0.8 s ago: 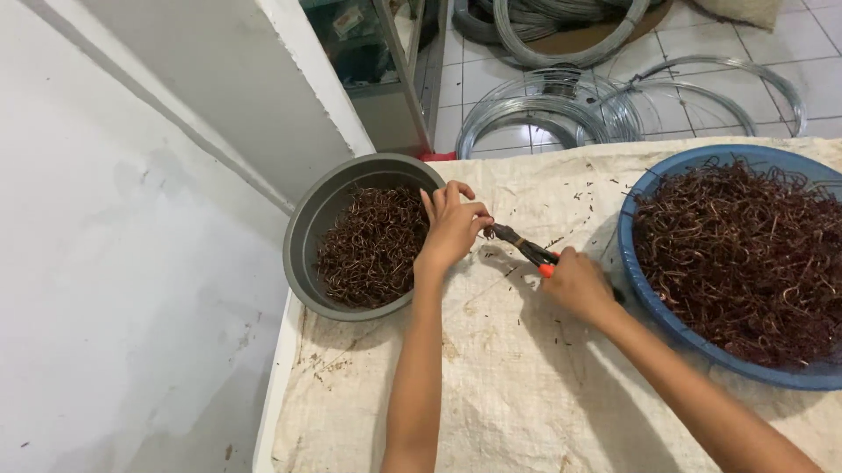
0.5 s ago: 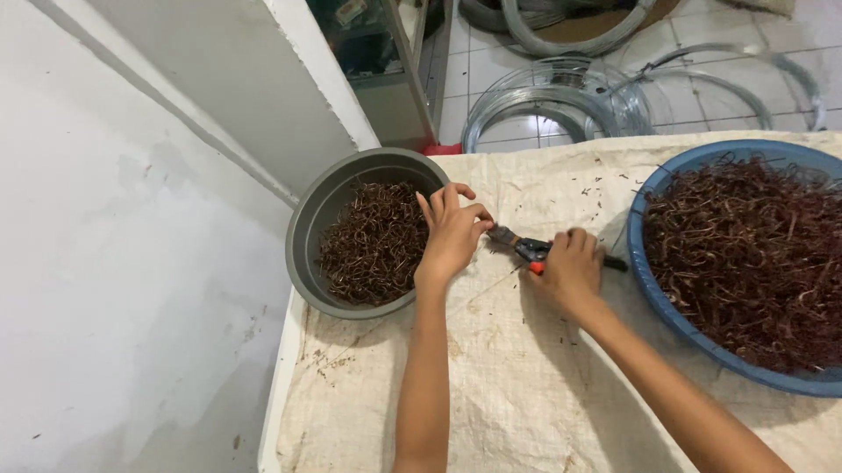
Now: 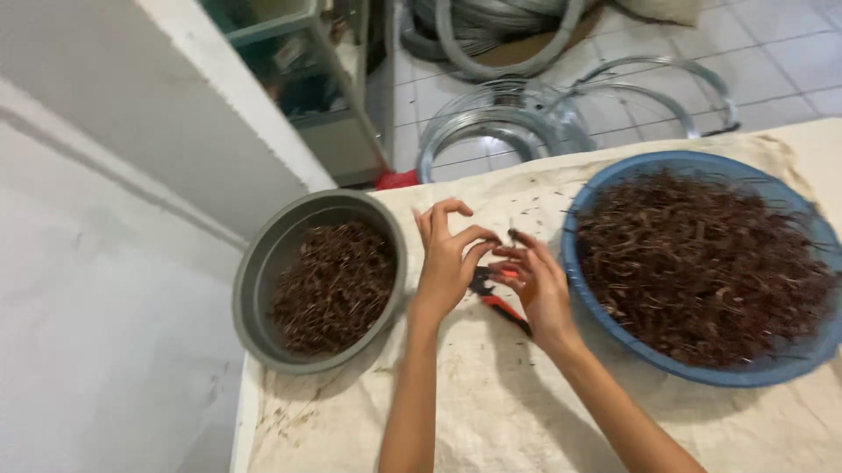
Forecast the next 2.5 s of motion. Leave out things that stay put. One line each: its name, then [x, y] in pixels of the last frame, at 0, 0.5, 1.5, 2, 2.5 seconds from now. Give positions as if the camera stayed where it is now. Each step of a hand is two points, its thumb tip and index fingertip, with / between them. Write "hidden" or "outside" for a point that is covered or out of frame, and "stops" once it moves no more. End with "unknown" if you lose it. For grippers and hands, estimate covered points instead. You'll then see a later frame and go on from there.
left hand: [497, 239]/[495, 241] [527, 242]/[524, 223] [337, 315]/[323, 314] [335, 312]/[325, 316] [312, 303]/[310, 306]
right hand: [532, 252]/[516, 232] [513, 261]/[507, 245] [341, 301]/[334, 290] [334, 280]/[333, 275] [335, 286]/[323, 278]

